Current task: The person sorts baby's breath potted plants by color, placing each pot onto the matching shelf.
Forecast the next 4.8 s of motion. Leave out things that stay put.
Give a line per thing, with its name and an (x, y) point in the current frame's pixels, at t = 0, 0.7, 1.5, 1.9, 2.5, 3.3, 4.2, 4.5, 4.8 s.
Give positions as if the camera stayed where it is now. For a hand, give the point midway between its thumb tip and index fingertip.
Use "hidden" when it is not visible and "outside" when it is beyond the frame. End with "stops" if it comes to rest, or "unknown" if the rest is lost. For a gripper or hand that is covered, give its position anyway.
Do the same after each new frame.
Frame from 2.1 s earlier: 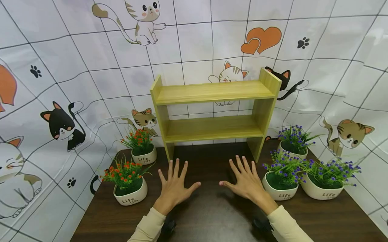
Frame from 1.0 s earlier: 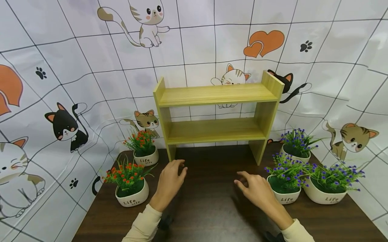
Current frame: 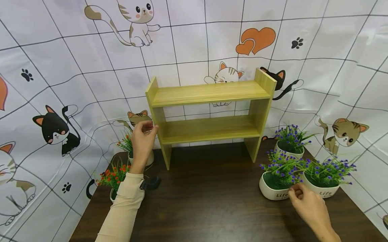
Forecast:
purple flowers in white pot: (278, 179) (277, 180) (273, 179) (266, 173) (249, 155) (222, 144) (189, 131) (183, 128) (179, 126)
right hand: (286, 188) (284, 182) (276, 180) (268, 174) (250, 157) (223, 146) (192, 134) (185, 131) (181, 130)

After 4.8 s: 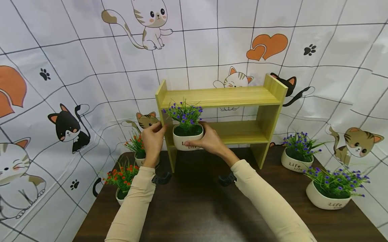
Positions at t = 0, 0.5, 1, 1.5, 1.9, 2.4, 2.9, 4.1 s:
right hand: (189, 132) (186, 131) (186, 126) (186, 124) (186, 124) (195, 127) (212, 134) (296, 151)

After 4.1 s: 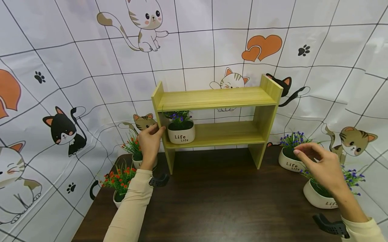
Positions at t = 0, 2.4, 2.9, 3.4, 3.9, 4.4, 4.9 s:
purple flowers in white pot: (324, 190) (327, 189) (327, 190) (325, 186) (323, 182) (317, 173) (302, 162)
right hand: (292, 150) (335, 193) (332, 191) unknown

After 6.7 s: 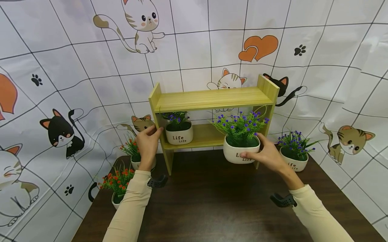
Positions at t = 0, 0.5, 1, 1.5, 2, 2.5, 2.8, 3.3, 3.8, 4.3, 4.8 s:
purple flowers in white pot: (241, 140) (228, 135) (220, 132) (216, 130) (214, 130) (213, 127) (212, 126) stops
right hand: (244, 143) (231, 137) (222, 135) (216, 134) (216, 132) (214, 129) (213, 126) (213, 124) (213, 124) (220, 121) (233, 123)

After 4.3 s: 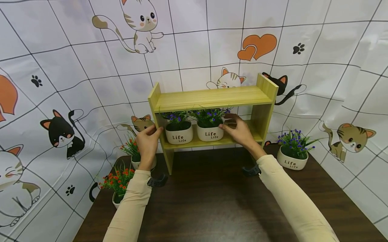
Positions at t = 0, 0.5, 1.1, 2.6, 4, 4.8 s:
right hand: (220, 120) (233, 122) (256, 128) (320, 145) (294, 156) (294, 157)

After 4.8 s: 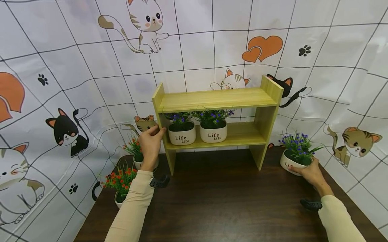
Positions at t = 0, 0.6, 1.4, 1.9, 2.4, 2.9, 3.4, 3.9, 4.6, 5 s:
purple flowers in white pot: (297, 157) (301, 153) (304, 146) (303, 142) (295, 139) (280, 137) (263, 133) (255, 130) (247, 128) (245, 127)
right hand: (298, 160) (300, 157) (302, 151) (300, 149) (294, 149) (279, 145) (262, 141) (257, 134) (249, 130) (248, 129)

